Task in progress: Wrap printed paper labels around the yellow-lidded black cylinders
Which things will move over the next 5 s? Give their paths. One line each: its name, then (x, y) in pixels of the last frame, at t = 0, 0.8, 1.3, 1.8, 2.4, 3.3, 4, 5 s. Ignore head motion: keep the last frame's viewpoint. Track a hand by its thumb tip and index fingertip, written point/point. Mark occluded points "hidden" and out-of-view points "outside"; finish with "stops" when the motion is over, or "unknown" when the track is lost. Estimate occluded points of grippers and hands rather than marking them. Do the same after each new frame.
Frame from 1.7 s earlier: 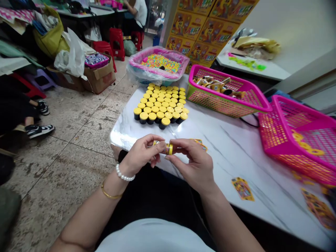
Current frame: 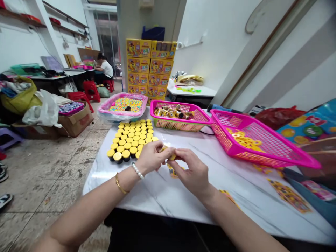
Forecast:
yellow-lidded black cylinder: (169, 153) (165, 164) (165, 158) hidden hidden hidden hidden hidden
printed yellow label: (167, 152) (164, 162) (165, 157) hidden hidden hidden hidden hidden
printed yellow label: hidden hidden hidden hidden hidden (157, 198) (131, 208) (129, 205)
left hand: (178, 147)/(165, 155) (167, 146)/(165, 165) (165, 146)/(169, 164) (176, 164)/(175, 168) (179, 166)/(173, 171) (143, 197)/(144, 207) (130, 211)/(132, 212) (127, 207)/(126, 209)
right hand: (171, 160)/(172, 156) (168, 163)/(166, 158) (167, 160)/(164, 156) (189, 122)/(191, 111) (180, 163)/(182, 168) (156, 188)/(158, 199) (134, 210)/(135, 219) (141, 159)/(143, 156)

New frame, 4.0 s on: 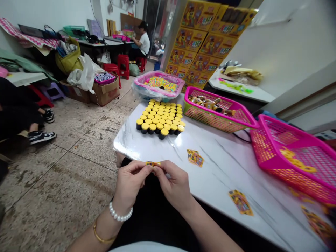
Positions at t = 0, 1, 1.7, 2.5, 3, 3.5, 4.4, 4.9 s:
yellow-lidded black cylinder: (163, 134) (167, 135) (166, 157) (167, 164) (164, 165) (178, 146) (170, 154) (171, 151)
printed yellow label: (153, 165) (150, 163) (153, 158) (157, 159) (159, 164) (176, 145) (167, 152) (168, 149)
left hand: (153, 165)/(152, 168) (149, 163)/(146, 165) (150, 155)/(147, 157) (153, 154)/(151, 153) (164, 165)/(162, 163) (180, 140)/(176, 142) (177, 153)/(177, 153) (179, 150)/(172, 151)
right hand: (156, 166)/(154, 173) (166, 134)/(168, 132) (167, 159)/(165, 151) (164, 170)/(169, 159) (166, 171)/(167, 159) (182, 152)/(183, 142) (173, 154)/(173, 155) (175, 152)/(175, 153)

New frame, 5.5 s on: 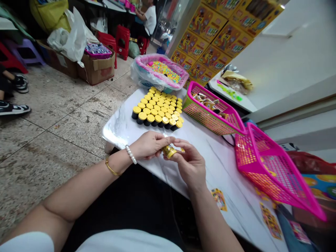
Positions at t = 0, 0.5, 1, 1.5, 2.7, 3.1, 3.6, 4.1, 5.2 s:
yellow-lidded black cylinder: (167, 150) (170, 151) (184, 145) (176, 151) (173, 150) (175, 152) hidden hidden hidden
printed yellow label: (167, 150) (169, 150) (182, 144) (175, 149) (172, 149) (174, 151) hidden hidden hidden
printed yellow label: hidden hidden hidden hidden hidden hidden hidden (187, 151) (166, 153)
left hand: (179, 137)/(165, 149) (180, 140)/(164, 150) (176, 148)/(172, 139) (178, 149)/(173, 149) (179, 142)/(166, 154) (179, 141)/(168, 150) (182, 150)/(172, 151) (181, 153)/(169, 153) (159, 147)/(157, 153)
right hand: (172, 153)/(174, 148) (169, 157)/(170, 151) (194, 143)/(185, 137) (183, 148)/(177, 143) (176, 151)/(176, 145) (179, 150)/(178, 147) (198, 142)/(197, 141) (190, 152)/(190, 153) (167, 147)/(163, 157)

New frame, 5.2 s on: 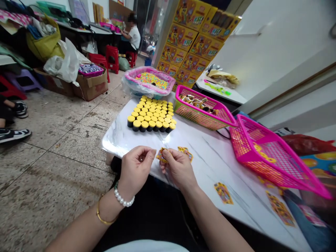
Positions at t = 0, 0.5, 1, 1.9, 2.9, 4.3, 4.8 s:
yellow-lidded black cylinder: (171, 127) (171, 127) (171, 127) (171, 127) (171, 127) (171, 133) (169, 135)
printed yellow label: (162, 155) (159, 158) (157, 159) (156, 165) (148, 161) (157, 137) (158, 137)
left hand: (154, 151)/(154, 156) (150, 154)/(148, 153) (151, 160)/(150, 164) (149, 163)/(150, 167) (148, 161)/(146, 165) (155, 135)/(152, 137) (158, 133)/(153, 137)
right hand: (161, 150)/(161, 160) (157, 153)/(159, 164) (156, 157)/(155, 161) (159, 157)/(157, 168) (150, 164)/(144, 168) (175, 131)/(168, 132) (167, 138)/(169, 134)

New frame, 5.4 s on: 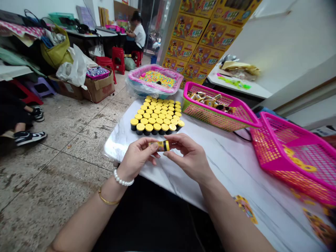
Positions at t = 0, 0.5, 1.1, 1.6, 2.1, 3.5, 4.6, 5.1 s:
printed yellow label: (159, 146) (155, 145) (154, 142) (156, 144) (157, 147) (165, 141) (160, 148) (159, 148)
left hand: (162, 145)/(160, 142) (162, 142)/(161, 141) (163, 140)/(159, 141) (163, 149)/(163, 142) (162, 137)/(158, 148) (165, 128)/(165, 139) (167, 137)/(159, 150) (166, 136)/(159, 152)
right hand: (164, 151)/(164, 139) (161, 152)/(165, 145) (161, 151)/(165, 142) (162, 151)/(164, 144) (165, 151)/(164, 146) (171, 148)/(170, 141) (166, 155)/(168, 151) (163, 154)/(163, 148)

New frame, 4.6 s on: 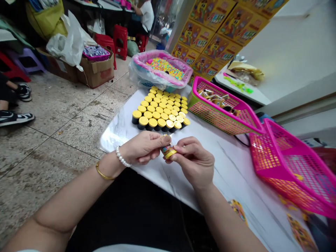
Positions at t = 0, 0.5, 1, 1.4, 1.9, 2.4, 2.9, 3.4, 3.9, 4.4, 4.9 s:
yellow-lidded black cylinder: (168, 150) (165, 150) (164, 150) (165, 149) (165, 149) (166, 141) (168, 138) (170, 141) (168, 140) (169, 144) (168, 144)
printed yellow label: (166, 148) (164, 148) (163, 149) (164, 147) (164, 147) (165, 139) (166, 137) (165, 139) (164, 139) (167, 143) (165, 143)
left hand: (177, 137)/(163, 149) (175, 135)/(163, 152) (177, 136)/(164, 151) (174, 135)/(165, 154) (178, 139)/(165, 153) (173, 130)/(165, 139) (173, 137)/(163, 137) (177, 138)/(166, 140) (173, 136)/(166, 138) (177, 138)/(166, 145) (174, 128)/(162, 145)
right hand: (172, 156)/(176, 153) (168, 155)/(169, 149) (167, 155)/(169, 155) (168, 155)/(170, 153) (169, 154)/(170, 154) (162, 150)/(175, 143) (171, 146)/(174, 137) (168, 145)/(170, 138) (169, 146)/(171, 137) (176, 138)/(167, 144) (171, 148)/(173, 142)

